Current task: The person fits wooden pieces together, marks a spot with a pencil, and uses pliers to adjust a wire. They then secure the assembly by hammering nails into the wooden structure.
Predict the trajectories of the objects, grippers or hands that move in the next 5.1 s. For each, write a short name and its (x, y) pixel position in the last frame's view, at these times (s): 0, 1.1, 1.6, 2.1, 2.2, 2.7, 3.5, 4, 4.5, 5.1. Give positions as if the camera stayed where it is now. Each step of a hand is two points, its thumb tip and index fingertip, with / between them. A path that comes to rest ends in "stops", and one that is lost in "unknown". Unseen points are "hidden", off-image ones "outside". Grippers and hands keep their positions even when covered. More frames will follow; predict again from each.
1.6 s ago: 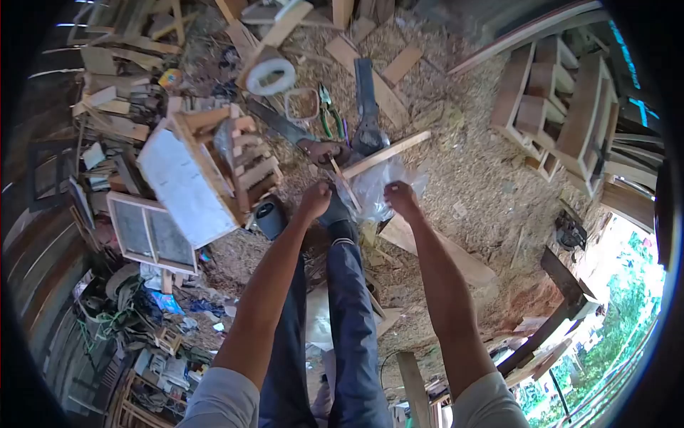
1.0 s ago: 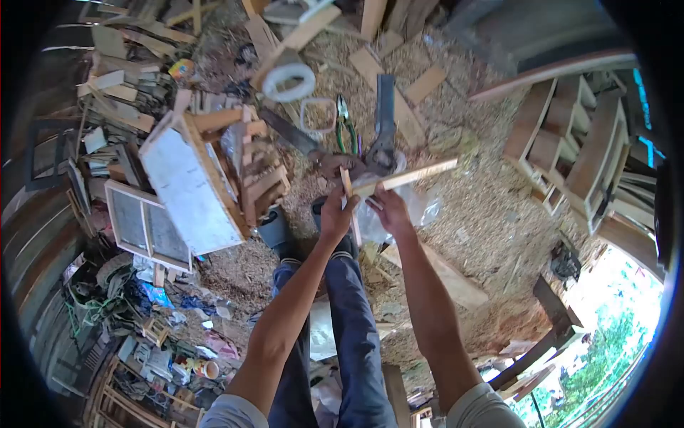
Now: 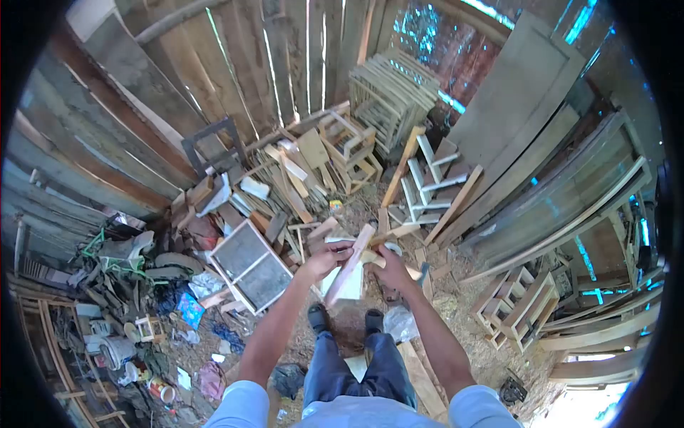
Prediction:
T-shaped wooden assembly: (366, 257) (313, 239) (367, 264) (371, 261) (369, 259) (345, 229) (351, 279) (354, 274) (346, 269) (347, 268)
left hand: (352, 249)/(358, 245) (308, 244)/(311, 245) (319, 264)/(313, 266) (322, 264)/(322, 267) (324, 266)/(322, 270) (339, 219)/(343, 223) (344, 280)/(347, 264) (346, 276)/(347, 262) (338, 269)/(338, 255) (341, 270)/(340, 258)
right hand: (366, 267)/(374, 250) (321, 251)/(325, 239) (351, 266)/(363, 260) (358, 260)/(362, 256) (355, 254)/(360, 252) (345, 233)/(347, 225) (350, 278)/(354, 274) (351, 275)/(352, 265) (342, 271)/(348, 263) (343, 270)/(349, 263)

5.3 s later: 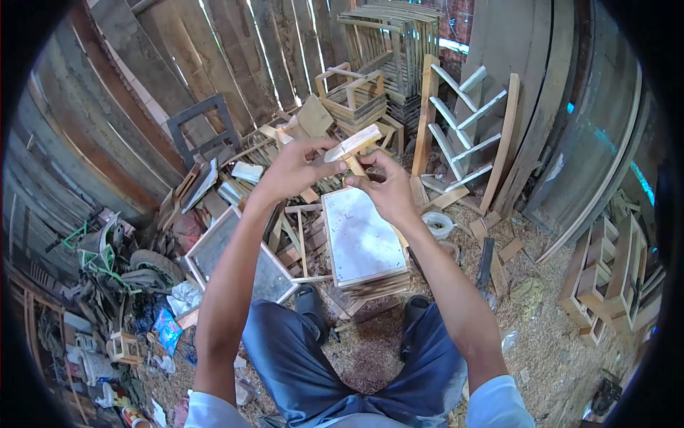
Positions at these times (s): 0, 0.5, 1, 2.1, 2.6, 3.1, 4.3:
T-shaped wooden assembly: (356, 164) (424, 181) (458, 241) (391, 201) (362, 212) (363, 216) (371, 212)
left hand: (344, 167)/(340, 148) (431, 171)/(418, 156) (473, 232)/(471, 218) (374, 173)/(372, 183) (336, 216)/(333, 203) (318, 224)/(312, 213) (332, 332)/(333, 328)
right hand: (346, 181)/(357, 166) (430, 180)/(435, 167) (494, 217)/(489, 215) (411, 233)/(413, 212) (385, 233)/(379, 221) (342, 236)/(343, 229) (354, 332)/(350, 318)

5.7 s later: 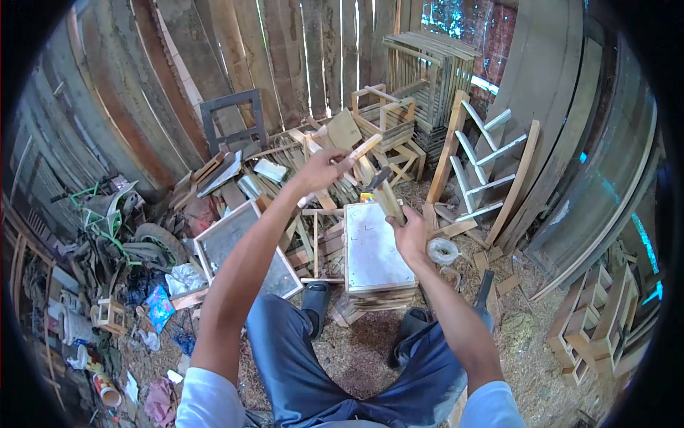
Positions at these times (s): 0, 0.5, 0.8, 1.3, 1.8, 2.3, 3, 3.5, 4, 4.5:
T-shaped wooden assembly: (367, 168) (380, 199) (385, 198) (383, 199) (378, 200) (386, 209) stops
wooden-handled hammer: (391, 203) (426, 216) (409, 216) (411, 210) (443, 194) (425, 184) (434, 169) (430, 192) (445, 193) (431, 192)
left hand: (354, 163)/(350, 159) (375, 173)/(373, 159) (388, 177)/(385, 162) (380, 179)/(379, 163) (364, 181)/(367, 162) (370, 194)/(371, 169) (377, 199)/(381, 171) (374, 196)/(375, 172) stops
right hand: (387, 220)/(398, 217) (400, 201)/(402, 190) (387, 196)/(390, 182) (383, 201)/(388, 185) (432, 180)/(433, 180) (418, 195)/(428, 188) (424, 177)/(435, 182) (426, 200)/(440, 201) (431, 195)/(436, 191) (431, 204)/(445, 215)

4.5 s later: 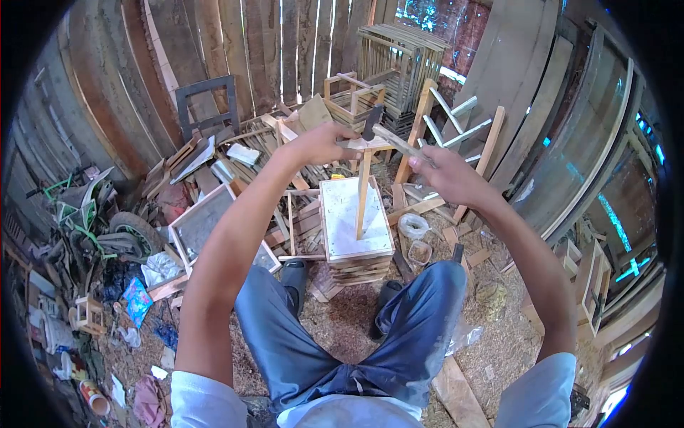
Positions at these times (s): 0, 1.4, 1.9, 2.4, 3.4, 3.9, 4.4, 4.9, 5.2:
T-shaped wooden assembly: (364, 177) (362, 180) (360, 182) (357, 184) (355, 189) (354, 192) (346, 193) (338, 178) (349, 158)
wooden-handled hammer: (409, 152) (408, 159) (406, 160) (413, 144) (399, 159) (399, 159) (388, 181) (403, 172) (381, 188)
left hand: (357, 158)/(355, 137) (356, 163)/(356, 142) (353, 162)/(353, 141) (350, 167)/(348, 144) (346, 170)/(345, 150) (345, 176)/(345, 152) (334, 174)/(333, 155) (330, 151)/(321, 141) (343, 137)/(336, 132)
right hand: (411, 159)/(423, 172) (406, 161)/(417, 169) (407, 165)/(422, 177) (404, 161)/(414, 173) (398, 170)/(412, 177) (402, 166)/(416, 173) (388, 186)/(403, 195) (383, 176)/(386, 180) (357, 189)/(365, 187)

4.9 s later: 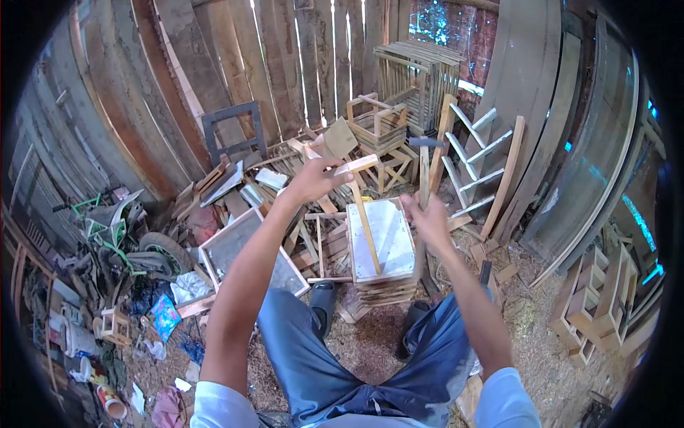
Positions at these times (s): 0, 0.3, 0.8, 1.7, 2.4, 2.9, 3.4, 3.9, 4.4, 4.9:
T-shaped wooden assembly: (360, 203) (368, 184) (378, 192) (385, 188) (394, 209) (388, 210) (388, 213) (384, 231) (381, 239) (381, 240)
wooden-handled hammer: (423, 195) (403, 211) (410, 213) (437, 200) (448, 220) (445, 212) (443, 219) (439, 238) (463, 237) (492, 257)
left hand: (350, 178)/(343, 167) (362, 163)/(356, 159) (385, 179)/(364, 156) (378, 197)/(389, 183) (412, 210)/(422, 197) (409, 212)/(419, 198) (411, 214)/(419, 202) (402, 233)/(419, 224) (403, 240)/(414, 227) (457, 249)/(456, 244)
right hand: (403, 199)/(407, 203) (380, 213)/(388, 211) (385, 215)/(399, 212) (414, 204)/(424, 200) (431, 210)/(433, 205) (421, 214)/(430, 210) (419, 220)/(430, 214) (420, 237)/(428, 235) (454, 229)/(453, 233) (478, 255)/(483, 260)

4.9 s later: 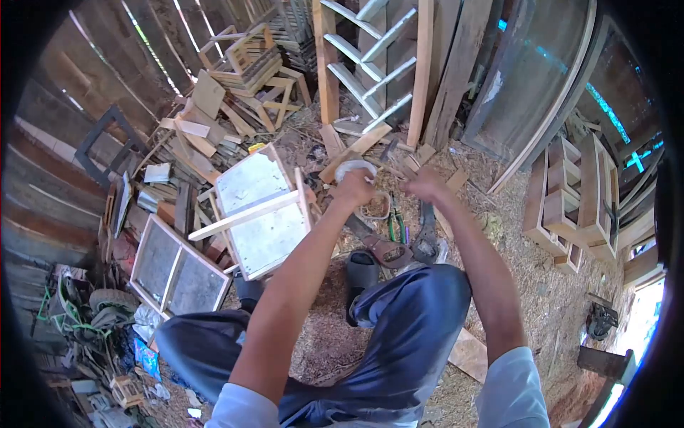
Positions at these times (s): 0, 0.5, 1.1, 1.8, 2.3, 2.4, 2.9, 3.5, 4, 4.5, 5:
wooden-handled hammer: (424, 184) (391, 200) (390, 202) (383, 205) (393, 205) (392, 205) (395, 204) (390, 204) (388, 205) (391, 205) (394, 199)
left hand: (370, 185)/(369, 177) (370, 206)/(374, 203) (376, 209)/(378, 201) (374, 213)/(375, 212) (381, 208)/(379, 208) (379, 209)/(376, 208) (375, 214)/(378, 211) (377, 210)/(380, 205) (374, 209)/(378, 206) (382, 211)/(380, 207) (382, 204)/(383, 199)
right hand: (402, 186)/(413, 189) (385, 201)/(391, 197) (387, 207)/(392, 203) (384, 211)/(388, 207) (386, 210)/(393, 206) (386, 209)/(392, 206) (389, 208)/(396, 202) (386, 211)/(393, 205) (389, 212)/(392, 204) (386, 210)/(394, 204) (387, 204)/(395, 199)

